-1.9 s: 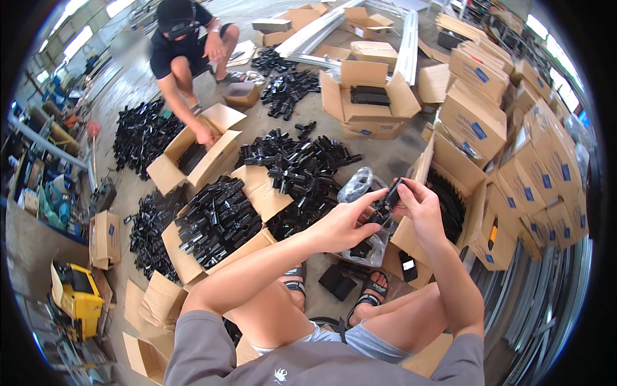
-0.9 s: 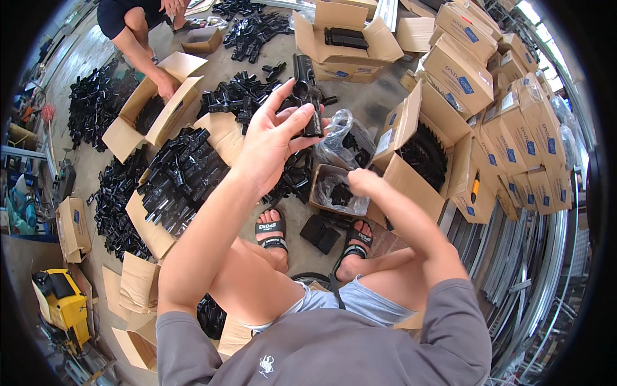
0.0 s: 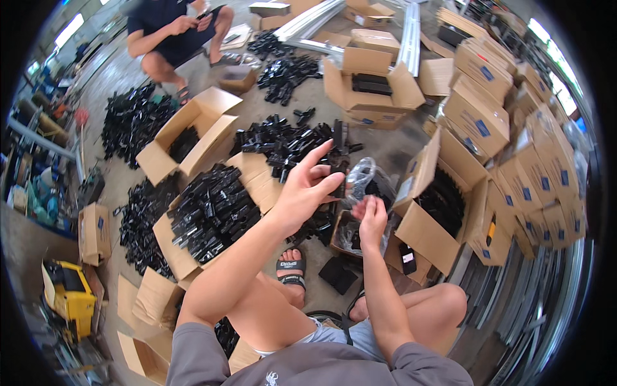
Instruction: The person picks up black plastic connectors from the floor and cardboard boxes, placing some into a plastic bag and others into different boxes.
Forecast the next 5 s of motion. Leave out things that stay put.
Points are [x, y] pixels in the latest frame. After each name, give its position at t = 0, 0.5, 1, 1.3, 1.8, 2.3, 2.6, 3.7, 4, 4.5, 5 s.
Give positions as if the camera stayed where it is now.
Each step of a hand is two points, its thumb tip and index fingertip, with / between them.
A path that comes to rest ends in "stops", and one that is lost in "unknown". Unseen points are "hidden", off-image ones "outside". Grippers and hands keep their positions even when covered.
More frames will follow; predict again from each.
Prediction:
black plastic connector: [339, 159] [376, 171] [382, 175] [382, 175] [380, 174] [385, 178] [387, 179] stops
left hand: [341, 178]/[329, 145] [370, 205]/[369, 153] [374, 212]/[376, 157] [373, 213]/[375, 158] [372, 213]/[372, 159] [377, 212]/[380, 159] stops
right hand: [371, 200]/[365, 201] [387, 174]/[392, 164] [391, 181]/[397, 169] [392, 181]/[398, 171] [390, 182]/[397, 173] [399, 182]/[403, 175] [399, 183]/[404, 176] [403, 181]/[402, 180] [404, 181]/[402, 180] [406, 179]/[399, 184] [414, 184]/[403, 182]

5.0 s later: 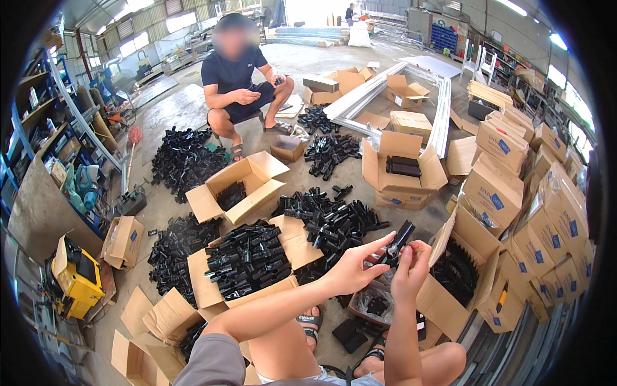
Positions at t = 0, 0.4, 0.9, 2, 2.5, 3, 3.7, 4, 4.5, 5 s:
black plastic connector: [396, 246] [398, 250] [398, 252] [392, 259] [386, 258] [389, 261] [366, 246] [360, 240] [369, 258] [378, 265]
left hand: [386, 270]/[394, 231] [388, 272]/[397, 232] [386, 274]/[398, 237] [376, 275]/[395, 246] [371, 271]/[386, 243] [373, 277]/[377, 263] [362, 241]/[366, 246] [358, 246]/[364, 239] [364, 275]/[370, 261] [369, 283]/[369, 267]
right hand: [416, 247]/[409, 247] [417, 248]/[410, 249] [415, 249]/[408, 254] [405, 252]/[409, 241] [403, 255]/[405, 245] [407, 254]/[405, 245] [360, 272]/[363, 264] [350, 276]/[352, 268] [380, 258]/[384, 245] [384, 263]/[385, 253]

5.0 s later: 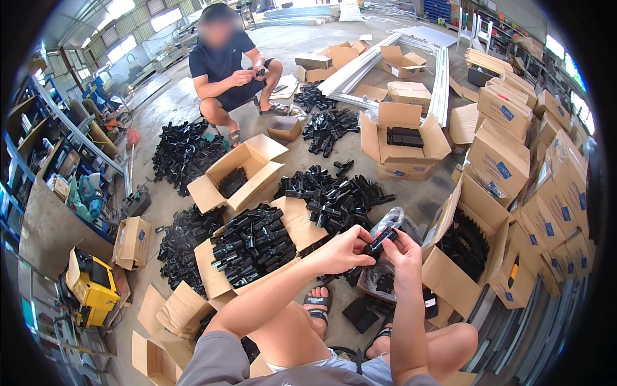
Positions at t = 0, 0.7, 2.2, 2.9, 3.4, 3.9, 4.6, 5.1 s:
black plastic connector: [380, 242] [353, 239] [349, 236] [350, 238] [348, 237] [346, 230] [357, 219] [365, 214]
left hand: [371, 261]/[371, 244] [339, 257]/[342, 234] [330, 248]/[332, 237] [336, 251]/[339, 235] [333, 250]/[337, 233] [344, 245]/[347, 219] [359, 235]/[358, 207] [359, 235]/[359, 206]
right hand: [385, 240]/[386, 229] [399, 257]/[394, 259] [404, 233]/[404, 227] [356, 236]/[359, 232] [357, 239]/[357, 234] [392, 268]/[394, 268] [382, 284]/[386, 279] [390, 261]/[391, 260]

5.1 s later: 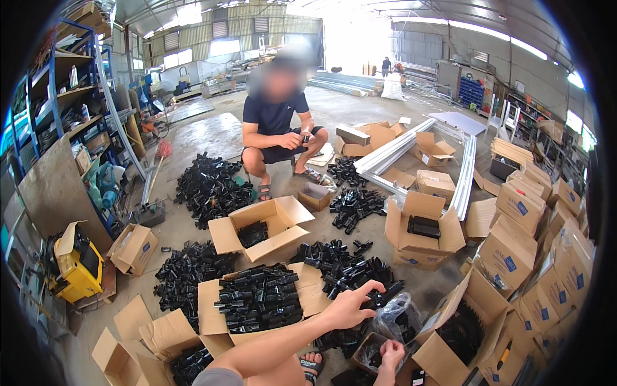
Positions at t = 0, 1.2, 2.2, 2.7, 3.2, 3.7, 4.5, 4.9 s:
black plastic connector: [384, 296] [394, 305] [402, 311] [403, 315] [402, 315] [390, 296] [390, 300] [388, 301]
left hand: [374, 313]/[380, 289] [386, 324]/[392, 298] [390, 330]/[400, 303] [390, 334]/[400, 308] [390, 334]/[399, 308] [387, 314]/[385, 289] [384, 317]/[386, 295] [381, 315]/[382, 294]
right hand: [388, 340]/[389, 340] [407, 308]/[409, 302] [419, 309]/[408, 311] [420, 314]/[412, 311] [421, 312]/[405, 315] [388, 320]/[392, 313] [388, 318]/[388, 315] [388, 313]/[384, 316]

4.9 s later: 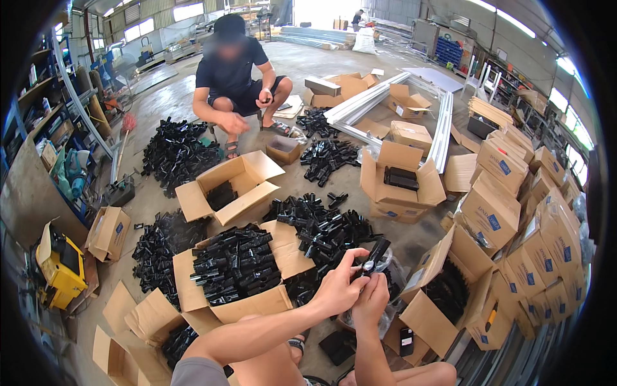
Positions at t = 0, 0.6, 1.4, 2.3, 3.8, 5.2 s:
black plastic connector: [371, 262] [370, 270] [340, 243] [337, 247] [353, 264] hidden
left hand: [365, 278]/[364, 254] [371, 288]/[368, 265] [348, 251]/[346, 245] [354, 257]/[344, 254] [358, 276]/[349, 262] [250, 298]/[237, 290]
right hand: [372, 275]/[368, 278] [412, 300]/[402, 304] [424, 323]/[422, 318] [431, 328]/[428, 322] [432, 332]/[430, 326] [431, 341]/[430, 333]

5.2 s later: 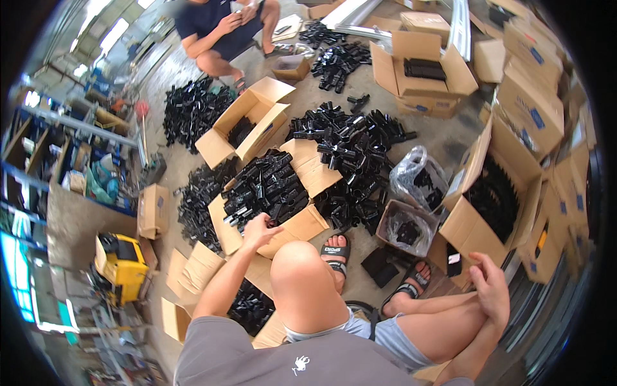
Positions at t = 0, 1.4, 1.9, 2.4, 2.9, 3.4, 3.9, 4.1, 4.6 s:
black plastic connector: hidden hidden hidden hidden hidden hidden [398, 236] [400, 181] [422, 222]
left hand: [280, 226]/[267, 221] [263, 197]/[261, 192] [294, 204]/[292, 186] [388, 243]/[404, 220] [387, 235]/[399, 216] [384, 234]/[395, 214] [389, 219]/[383, 195] [396, 194]/[391, 190] [426, 241]/[429, 240]
right hand: [472, 269]/[471, 257] [455, 259]/[459, 249] [401, 259]/[404, 256] [404, 262]/[407, 258] [400, 265]/[401, 263] [396, 266]/[404, 255] [391, 249]/[400, 246] [394, 204]/[404, 200] [425, 216]/[432, 195]

